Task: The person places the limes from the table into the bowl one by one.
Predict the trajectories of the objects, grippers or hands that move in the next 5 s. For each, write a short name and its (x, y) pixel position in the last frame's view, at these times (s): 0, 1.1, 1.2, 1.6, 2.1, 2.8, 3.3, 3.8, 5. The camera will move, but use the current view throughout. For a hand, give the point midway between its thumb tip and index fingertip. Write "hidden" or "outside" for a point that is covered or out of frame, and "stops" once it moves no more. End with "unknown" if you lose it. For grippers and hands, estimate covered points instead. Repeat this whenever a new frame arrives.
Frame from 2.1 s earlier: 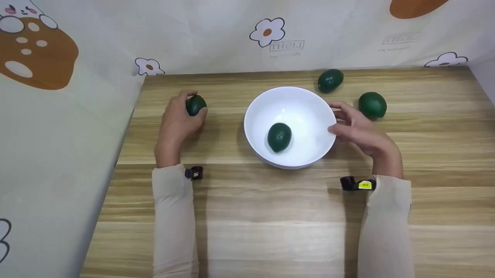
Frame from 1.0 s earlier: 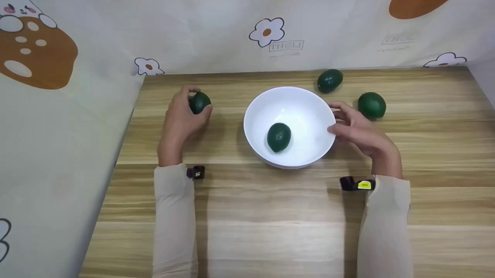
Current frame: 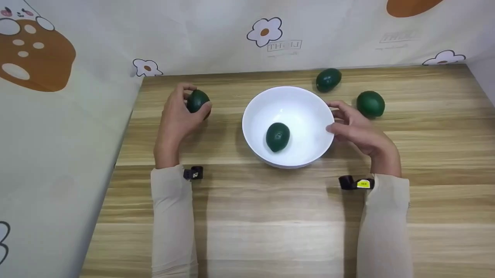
dark green lime: (198, 102) (199, 100) (199, 100) (201, 100) (207, 100) (214, 99) (218, 99) (224, 99) (235, 98)
left hand: (200, 99) (201, 96) (201, 96) (203, 96) (209, 96) (217, 95) (221, 94) (227, 95) (239, 95)

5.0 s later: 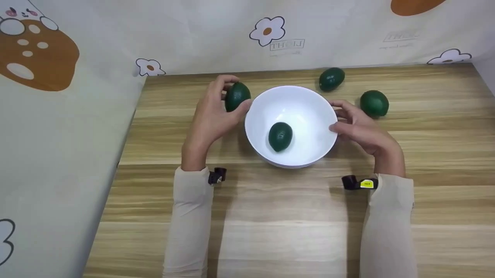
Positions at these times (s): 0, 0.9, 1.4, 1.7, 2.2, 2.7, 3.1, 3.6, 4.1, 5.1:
dark green lime: (237, 97) (247, 99) (252, 99) (255, 100) (262, 101) (264, 102) (266, 103) (269, 103) (269, 104) (293, 119)
left hand: (242, 95) (251, 96) (258, 96) (260, 97) (268, 99) (271, 99) (273, 101) (276, 103) (277, 104) (274, 101)

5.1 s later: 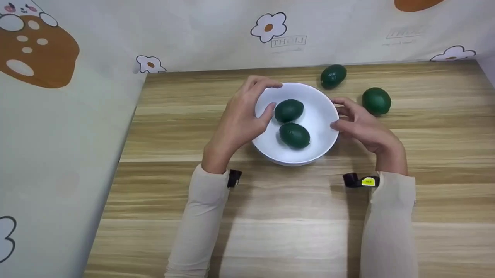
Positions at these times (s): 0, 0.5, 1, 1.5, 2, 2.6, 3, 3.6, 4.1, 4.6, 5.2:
left hand: (275, 98) (275, 99) (275, 100) (271, 101) (265, 103) (259, 103) (259, 106) (255, 111) stops

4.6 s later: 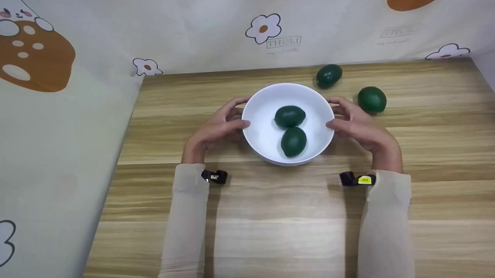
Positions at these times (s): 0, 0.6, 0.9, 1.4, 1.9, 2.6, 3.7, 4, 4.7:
right hand: (320, 113) (322, 111) (326, 108) (325, 104) (329, 99) (340, 90) (360, 80) (364, 82) (363, 83)

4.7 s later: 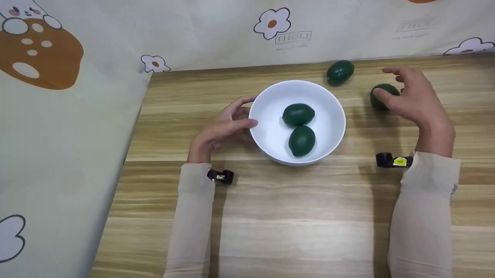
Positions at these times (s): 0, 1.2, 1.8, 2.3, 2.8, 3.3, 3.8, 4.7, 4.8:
right hand: (377, 80) (383, 87) (380, 91) (377, 93) (376, 94) (373, 96) stops

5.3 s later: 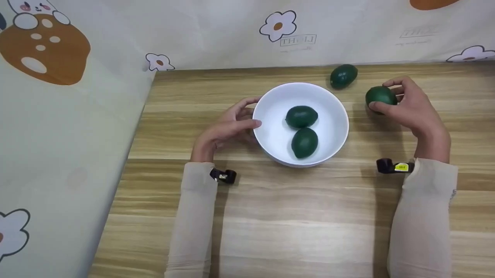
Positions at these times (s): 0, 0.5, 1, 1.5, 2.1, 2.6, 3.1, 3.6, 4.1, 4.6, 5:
dark green lime: (381, 100) (379, 97) (380, 96) (378, 94) (378, 93) (377, 93) (375, 93) (372, 92) (367, 91) (361, 91) (358, 93)
right hand: (373, 97) (372, 94) (375, 91) (374, 90) (373, 89) (372, 88) (370, 88) (367, 88) (363, 88) (356, 89) (352, 91)

